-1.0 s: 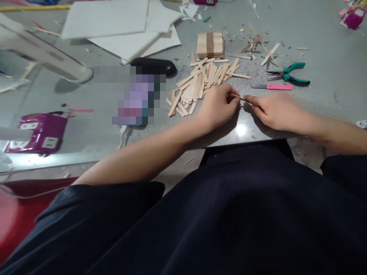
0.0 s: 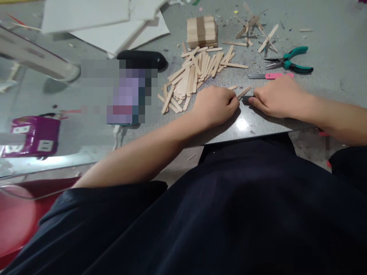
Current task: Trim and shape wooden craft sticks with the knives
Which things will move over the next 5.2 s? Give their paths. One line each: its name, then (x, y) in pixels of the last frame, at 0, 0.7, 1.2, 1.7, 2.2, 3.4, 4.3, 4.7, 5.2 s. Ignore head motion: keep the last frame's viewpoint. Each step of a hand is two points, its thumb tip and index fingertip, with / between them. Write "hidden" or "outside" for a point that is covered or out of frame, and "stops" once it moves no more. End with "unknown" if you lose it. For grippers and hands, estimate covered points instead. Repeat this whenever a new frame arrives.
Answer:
wooden craft stick: (244, 92) (243, 92) (243, 92) (242, 91) (241, 90) (241, 77) (243, 75) (243, 72) (245, 63)
blue and black utility knife: (249, 100) (247, 100) (247, 99) (247, 99) (247, 96) hidden (285, 111) (272, 105) (272, 103)
left hand: (235, 101)/(232, 110) (234, 99)/(228, 110) (235, 101)/(228, 110) (233, 100)/(227, 109) (233, 96)/(224, 106) (230, 89)/(229, 102) (234, 91)/(230, 100) (233, 87)/(231, 97) (236, 77)/(237, 89)
right hand: (246, 100)/(259, 104) (244, 99)/(259, 104) (241, 98)/(257, 105) (244, 99)/(256, 101) (245, 99)/(254, 96) (237, 83)/(264, 98) (237, 76)/(264, 97) (238, 65)/(258, 99) (242, 60)/(254, 95)

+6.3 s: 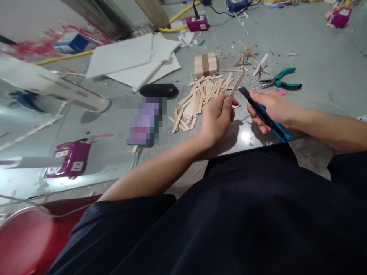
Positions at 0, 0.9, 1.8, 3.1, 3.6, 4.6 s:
wooden craft stick: (237, 84) (254, 99) (263, 118) (239, 89) (238, 86) (236, 82)
blue and black utility knife: (264, 115) (276, 83) (277, 95) (261, 103) (269, 107) (269, 107)
pink-handled knife: (280, 92) (280, 92) (280, 92) (280, 92) (265, 93) (260, 84)
left hand: (231, 93)/(236, 106) (251, 111)/(246, 118) (264, 131)/(250, 134) (243, 101)/(232, 106) (240, 101)/(232, 102) (232, 95)/(233, 93)
right hand: (239, 83)/(250, 112) (259, 83)/(255, 85) (246, 125)/(267, 111) (244, 105)/(262, 106) (264, 94)/(269, 92) (258, 90)/(262, 95)

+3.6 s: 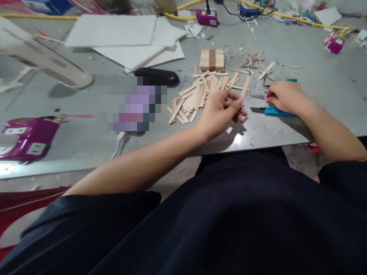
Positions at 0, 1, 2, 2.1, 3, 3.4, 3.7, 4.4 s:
wooden craft stick: (245, 88) (245, 84) (260, 110) (260, 110) (263, 99) (267, 106) stops
pink-handled knife: (267, 99) (268, 89) (269, 103) (269, 103) (263, 109) (267, 112) stops
left hand: (244, 102)/(236, 102) (239, 95)/(239, 93) (249, 114)/(248, 103) (248, 115)/(247, 103) (256, 110)/(248, 106) (261, 116)/(250, 114) (261, 114)/(250, 112) (264, 119)/(252, 116)
right hand: (265, 99)/(269, 99) (264, 94)/(265, 100) (265, 110)/(265, 114) (267, 109)/(266, 114) (255, 111)/(253, 112) (259, 114)/(255, 110) (262, 116)/(257, 111) (261, 118)/(258, 113)

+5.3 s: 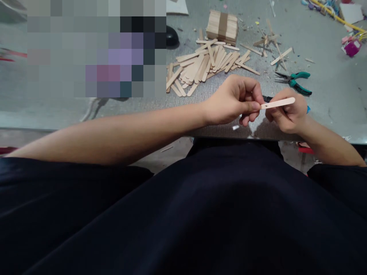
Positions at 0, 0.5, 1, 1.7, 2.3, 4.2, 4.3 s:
wooden craft stick: (278, 103) (282, 100) (281, 110) (280, 101) (281, 106) (288, 113) (288, 114)
pink-handled knife: (275, 110) (280, 109) (282, 123) (279, 111) (279, 115) hidden (283, 119)
left hand: (277, 112)/(257, 106) (280, 112)/(260, 107) (279, 116)/(262, 110) (277, 116)/(258, 108) (277, 116)/(260, 111) (280, 123)/(265, 119) (281, 123)/(266, 118)
right hand: (264, 112)/(267, 112) (265, 109)/(262, 115) (272, 119)/(268, 112) (262, 113)/(261, 116) (263, 119)/(269, 114) unknown

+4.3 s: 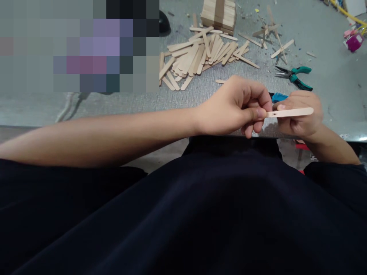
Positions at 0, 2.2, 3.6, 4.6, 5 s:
wooden craft stick: (290, 113) (290, 117) (283, 108) (284, 109) (281, 117)
pink-handled knife: (283, 117) (282, 104) (280, 115) (281, 116) (279, 122)
left hand: (282, 122)/(266, 116) (284, 130)/(265, 121) (273, 124)/(259, 112) (278, 124)/(259, 111) (273, 126)/(258, 115)
right hand: (271, 115)/(278, 117) (269, 115)/(275, 117) (264, 120)/(275, 125) (260, 118)/(265, 116) (263, 117)/(265, 120)

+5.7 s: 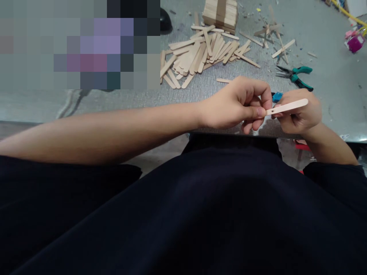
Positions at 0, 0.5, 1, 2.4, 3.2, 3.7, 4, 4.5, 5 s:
wooden craft stick: (287, 107) (284, 105) (284, 110) (282, 104) (282, 111) (271, 86) (252, 99) (266, 89) (261, 104)
pink-handled knife: (281, 115) (281, 114) (279, 118) (279, 112) (279, 116) (288, 80) (305, 72) (288, 96) (283, 101)
left hand: (282, 123)/(264, 113) (281, 123)/(263, 112) (281, 121)/(263, 112) (278, 118)/(263, 110) (275, 122)/(262, 114) (259, 90)/(253, 90) (238, 102)/(237, 101) (265, 107)/(251, 101) (260, 121)/(256, 102)
right hand: (267, 120)/(271, 117) (269, 114)/(268, 115) (264, 120)/(267, 118) (267, 111)/(264, 115) (264, 121)/(268, 117) (279, 83)/(281, 85) (293, 67)/(293, 72) (273, 80)/(274, 89) (257, 88)/(271, 96)

